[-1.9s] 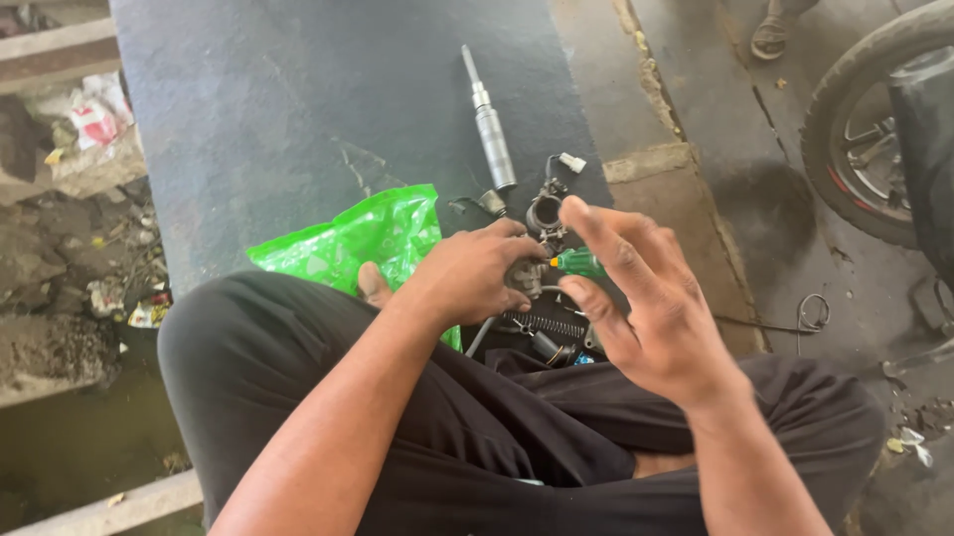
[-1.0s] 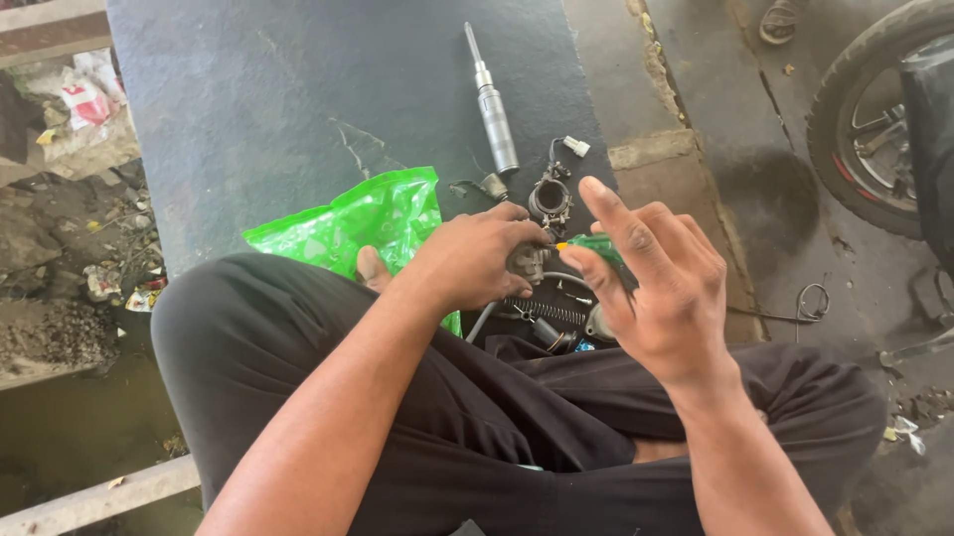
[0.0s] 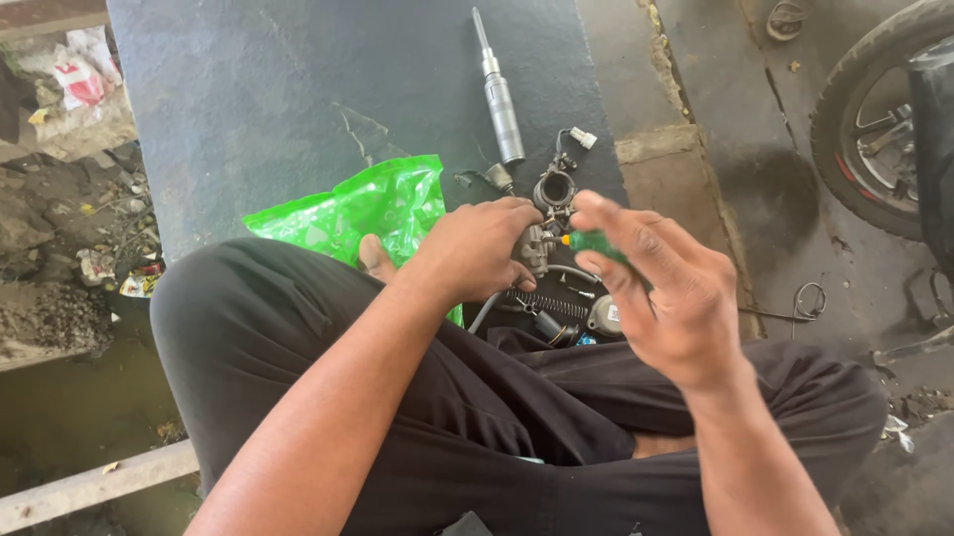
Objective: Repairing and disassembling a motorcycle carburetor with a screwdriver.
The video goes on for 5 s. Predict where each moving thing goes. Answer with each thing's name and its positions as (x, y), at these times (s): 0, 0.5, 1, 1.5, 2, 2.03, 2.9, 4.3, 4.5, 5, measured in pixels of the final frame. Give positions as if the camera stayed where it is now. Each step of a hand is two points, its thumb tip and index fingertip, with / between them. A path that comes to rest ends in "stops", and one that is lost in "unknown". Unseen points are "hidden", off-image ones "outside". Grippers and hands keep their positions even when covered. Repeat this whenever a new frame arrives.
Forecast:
green-handled screwdriver: (590, 241) (591, 234) (602, 232) hidden hidden hidden hidden hidden hidden (524, 225)
left hand: (527, 287)/(538, 218) (528, 285)/(536, 217) (531, 284)/(539, 215) (528, 282)/(539, 219) (528, 281)/(539, 215) (528, 281)/(539, 214) (541, 283)/(548, 215) (514, 300)/(526, 262) (510, 302)/(519, 257) (522, 299)/(514, 230)
right hand: (584, 259)/(583, 197) (578, 244)/(601, 189) (590, 238)/(616, 187) (616, 242)/(621, 279) (603, 230)/(618, 269) (600, 227)/(615, 269) (614, 219)/(592, 260) (507, 254)/(510, 269) (508, 233)/(510, 258) (540, 194)/(526, 196)

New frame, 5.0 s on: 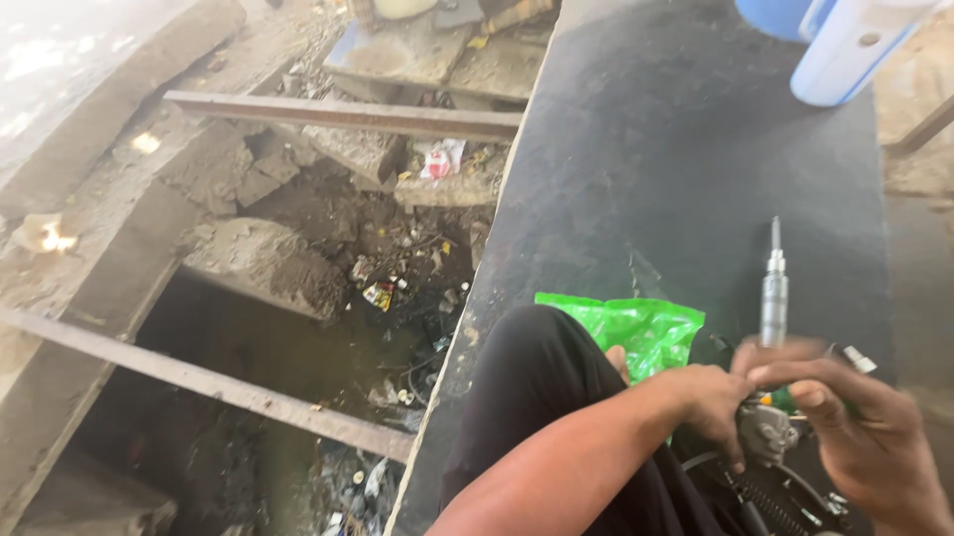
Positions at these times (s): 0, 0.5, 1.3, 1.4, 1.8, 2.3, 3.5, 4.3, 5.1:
green-handled screwdriver: (778, 399) (783, 402) (828, 429) (835, 433) (838, 439) (815, 435) (861, 420) (905, 445) (896, 432)
grey metal carburetor body: (765, 430) hidden hidden hidden hidden hidden (773, 434) (784, 433) (785, 433)
left hand: (734, 474)/(740, 405) (740, 469)/(743, 420) (769, 471)/(791, 438) (778, 470)/(783, 438) (760, 487)/(769, 434) (767, 489)/(792, 452) (764, 484)/(752, 423) (781, 488)/(805, 392) (769, 467)/(786, 395)
right hand: (808, 378)/(786, 375) (786, 421)/(776, 380) (815, 459)/(805, 410) (812, 443)/(827, 394) (820, 443)/(812, 444) (812, 463)/(809, 466) (852, 384)/(840, 424) outside/(946, 495) (921, 449)/(921, 477)

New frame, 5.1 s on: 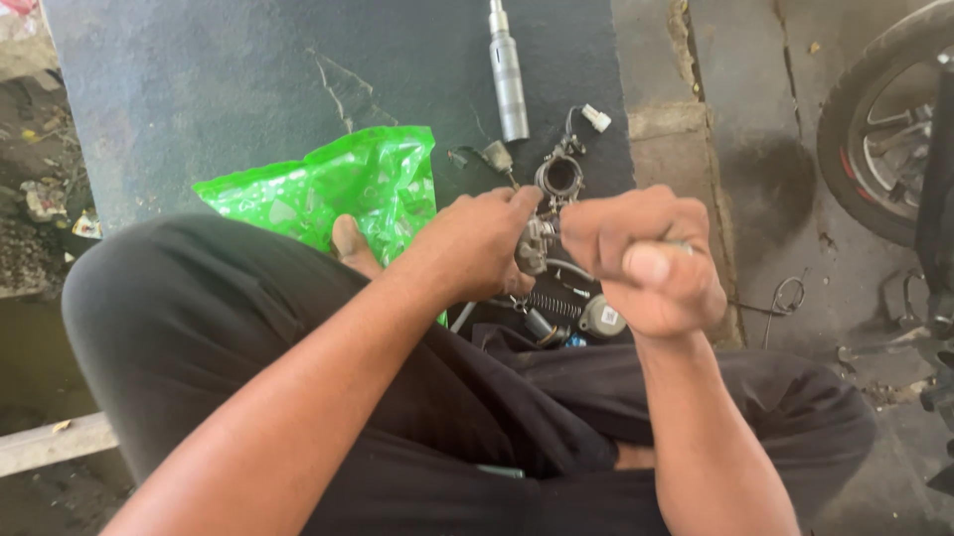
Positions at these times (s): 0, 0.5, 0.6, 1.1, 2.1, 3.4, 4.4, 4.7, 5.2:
green-handled screwdriver: (626, 243) (676, 250) (652, 271) (569, 273) (563, 261) hidden outside outside hidden
grey metal carburetor body: (532, 246) (523, 232) (526, 233) (518, 241) (530, 222) hidden (556, 263) (548, 273) (577, 271)
left hand: (524, 286)/(528, 203) (506, 292)/(547, 173) (491, 283)/(553, 184) (493, 287)/(547, 192) (513, 246)/(542, 156) (506, 256)/(515, 228) (549, 312)/(557, 229) (550, 293)/(546, 261) (583, 219)/(514, 298)
right hand: (651, 264)/(647, 279) (791, 215)/(707, 265) (768, 241)/(704, 281) (618, 272)/(610, 292) (662, 231)/(601, 254) (535, 240)/(561, 263) outside/(548, 487) (611, 344)/(636, 240) (585, 331)/(590, 209)

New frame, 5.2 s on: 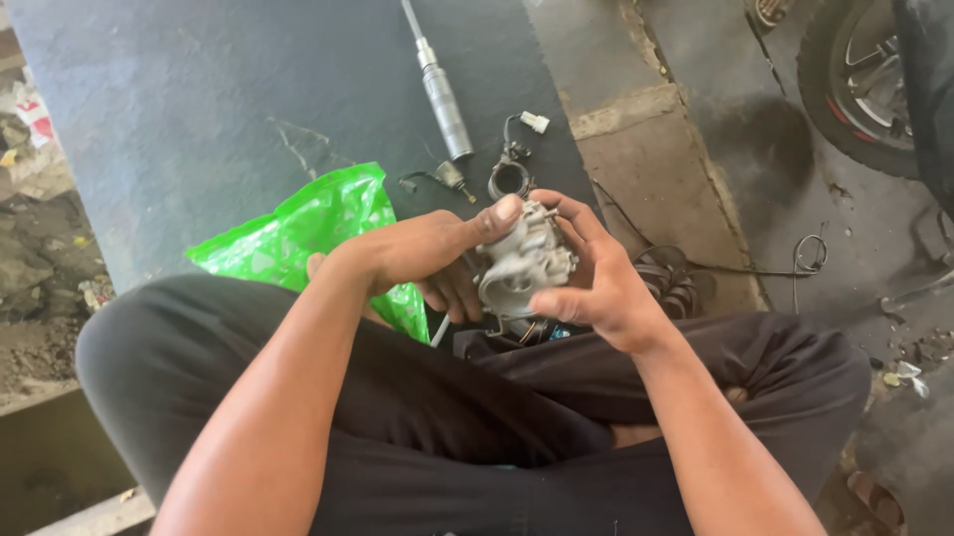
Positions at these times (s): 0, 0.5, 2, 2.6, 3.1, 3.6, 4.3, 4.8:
grey metal carburetor body: (525, 261) (495, 262) (452, 252) (454, 245) (456, 248) (456, 249) (457, 269) (456, 287)
small metal screw: hidden hidden hidden hidden hidden (539, 282) (534, 263) (530, 250)
left hand: (511, 211)/(482, 298) (533, 234)/(497, 195) (461, 276)/(469, 215) (467, 264)/(472, 208) (460, 260)/(475, 189) (457, 254)/(467, 192) (445, 249)/(470, 201) (516, 254)/(506, 249)
right hand: (531, 316)/(531, 200) (547, 229)/(511, 225) (593, 238)/(578, 221) (586, 279)/(581, 270) (546, 300)/(555, 284) (539, 288)/(549, 278) (546, 256)/(534, 251) (544, 261)/(535, 247)

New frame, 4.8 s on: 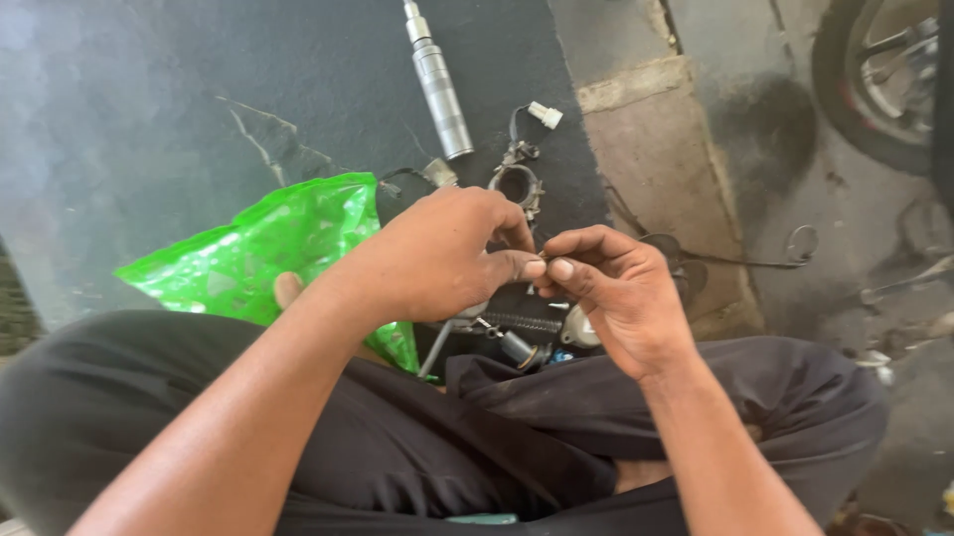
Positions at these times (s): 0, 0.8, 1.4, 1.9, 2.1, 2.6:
small metal screw: (543, 258) (532, 255) (565, 250) stops
left hand: (531, 266)/(516, 254) (527, 250)/(521, 252) (552, 253)/(546, 250) (555, 257)/(549, 256) (556, 263)/(545, 264) (559, 261)/(547, 270)
right hand: (556, 270)/(546, 251) (549, 273)/(546, 249) (574, 271)/(580, 252) (568, 267)/(574, 251) stops

